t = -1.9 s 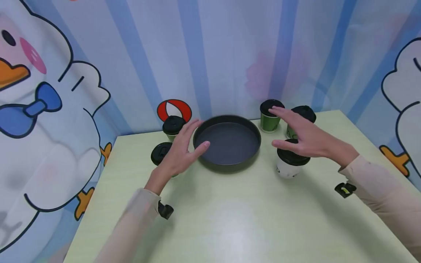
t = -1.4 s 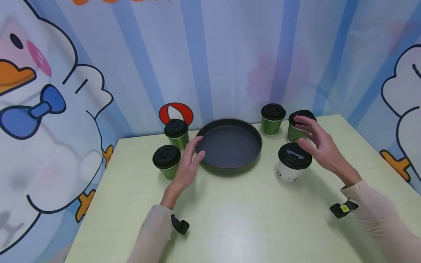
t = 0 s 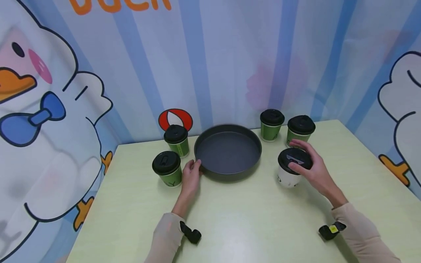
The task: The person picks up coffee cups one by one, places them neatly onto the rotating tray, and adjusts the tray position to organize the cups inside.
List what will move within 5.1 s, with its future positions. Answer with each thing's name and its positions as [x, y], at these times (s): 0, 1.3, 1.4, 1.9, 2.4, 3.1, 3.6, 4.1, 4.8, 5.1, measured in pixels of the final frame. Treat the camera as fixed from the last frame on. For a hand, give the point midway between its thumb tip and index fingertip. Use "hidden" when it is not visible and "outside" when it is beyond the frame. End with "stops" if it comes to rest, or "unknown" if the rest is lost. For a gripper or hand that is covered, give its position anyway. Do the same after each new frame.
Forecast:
white coffee cup with black lid: [293, 167] [291, 165] [289, 162] [278, 147] [258, 140] [234, 140] [223, 145] [218, 150] [213, 153] [213, 154]
right hand: [285, 150] [280, 154] [278, 151] [269, 138] [250, 131] [226, 131] [215, 135] [210, 140] [206, 144] [205, 147]

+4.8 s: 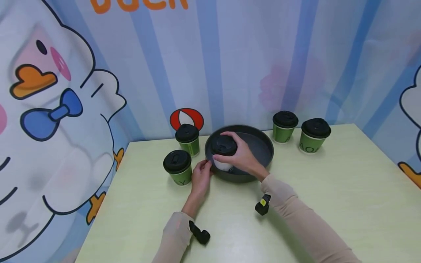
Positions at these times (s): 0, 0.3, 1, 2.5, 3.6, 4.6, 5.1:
white coffee cup with black lid: [224, 153] [223, 155] [223, 154] [223, 156] [220, 155] [217, 152] [215, 150]
right hand: [217, 144] [217, 147] [246, 137] [265, 148] stops

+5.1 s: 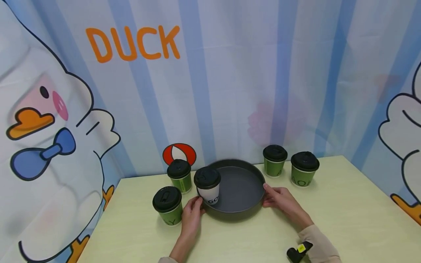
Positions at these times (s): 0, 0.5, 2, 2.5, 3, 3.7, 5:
right hand: [258, 185] [257, 188] [260, 186] [286, 156] [302, 156] [294, 158] [297, 158]

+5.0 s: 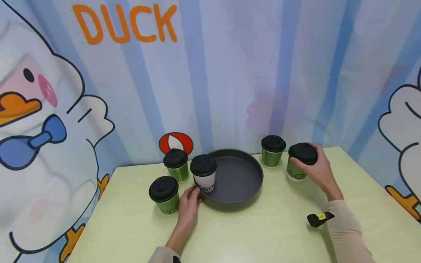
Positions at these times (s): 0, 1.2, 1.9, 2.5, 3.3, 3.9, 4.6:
white coffee cup with black lid: [204, 173] [204, 173] [204, 173] [204, 173] [204, 173] [204, 171] [203, 164]
green coffee cup with black lid: [301, 161] [248, 168] [231, 178] [227, 183] [227, 183] [226, 183] [215, 182]
right hand: [294, 149] [244, 157] [226, 167] [220, 174] [251, 158] [255, 172] [255, 176]

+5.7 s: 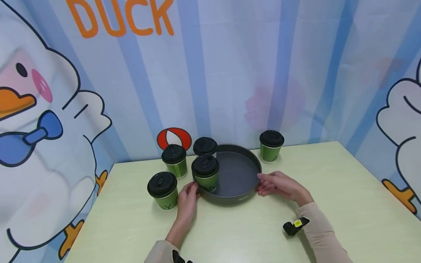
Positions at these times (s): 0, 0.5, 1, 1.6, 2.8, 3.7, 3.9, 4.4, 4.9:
green coffee cup with black lid: [271, 145] [271, 145] [271, 145] [271, 145] [271, 147] [276, 143] [271, 141] [250, 154] [235, 174]
right hand: [254, 176] [254, 175] [261, 171] [279, 141] [264, 136] [269, 134] [264, 132] [243, 145] [227, 163]

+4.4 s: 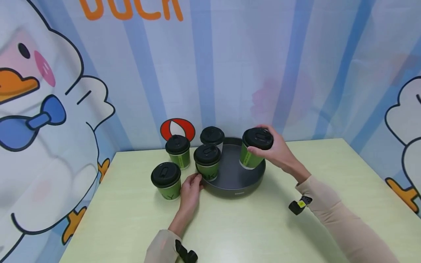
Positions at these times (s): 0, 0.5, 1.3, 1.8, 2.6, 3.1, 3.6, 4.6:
white coffee cup with black lid: [213, 141] [213, 141] [213, 141] [213, 141] [213, 141] [214, 141] [221, 138] [236, 140]
green coffee cup with black lid: [208, 162] [208, 162] [208, 162] [208, 162] [208, 162] [207, 160] [206, 153] [213, 142]
green coffee cup with black lid: [255, 148] [238, 167] [232, 171] [231, 172] [232, 172] [230, 171] [220, 170] [207, 162]
right hand: [248, 138] [231, 155] [225, 163] [225, 162] [261, 158] [256, 166] [257, 165] [256, 173]

